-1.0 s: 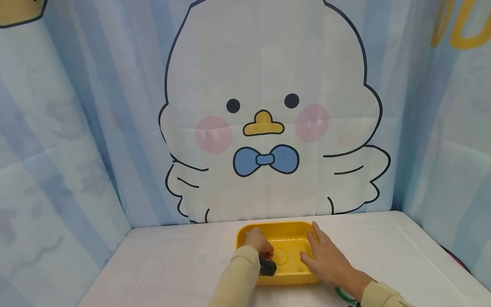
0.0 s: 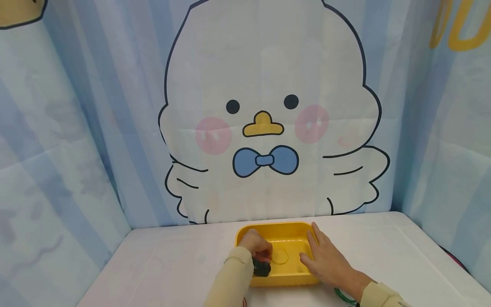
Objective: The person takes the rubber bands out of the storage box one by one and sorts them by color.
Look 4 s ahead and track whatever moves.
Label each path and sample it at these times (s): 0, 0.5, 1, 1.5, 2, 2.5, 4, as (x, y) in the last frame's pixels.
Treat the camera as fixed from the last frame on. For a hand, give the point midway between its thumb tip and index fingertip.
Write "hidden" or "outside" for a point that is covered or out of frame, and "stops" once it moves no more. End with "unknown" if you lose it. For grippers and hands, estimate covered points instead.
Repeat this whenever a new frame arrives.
yellow rubber band: (279, 257) (280, 256) (282, 256) (281, 250) (281, 244) (285, 252) (300, 301)
left hand: (272, 250) (274, 246) (277, 244) (281, 239) (281, 236) (287, 242) (299, 295)

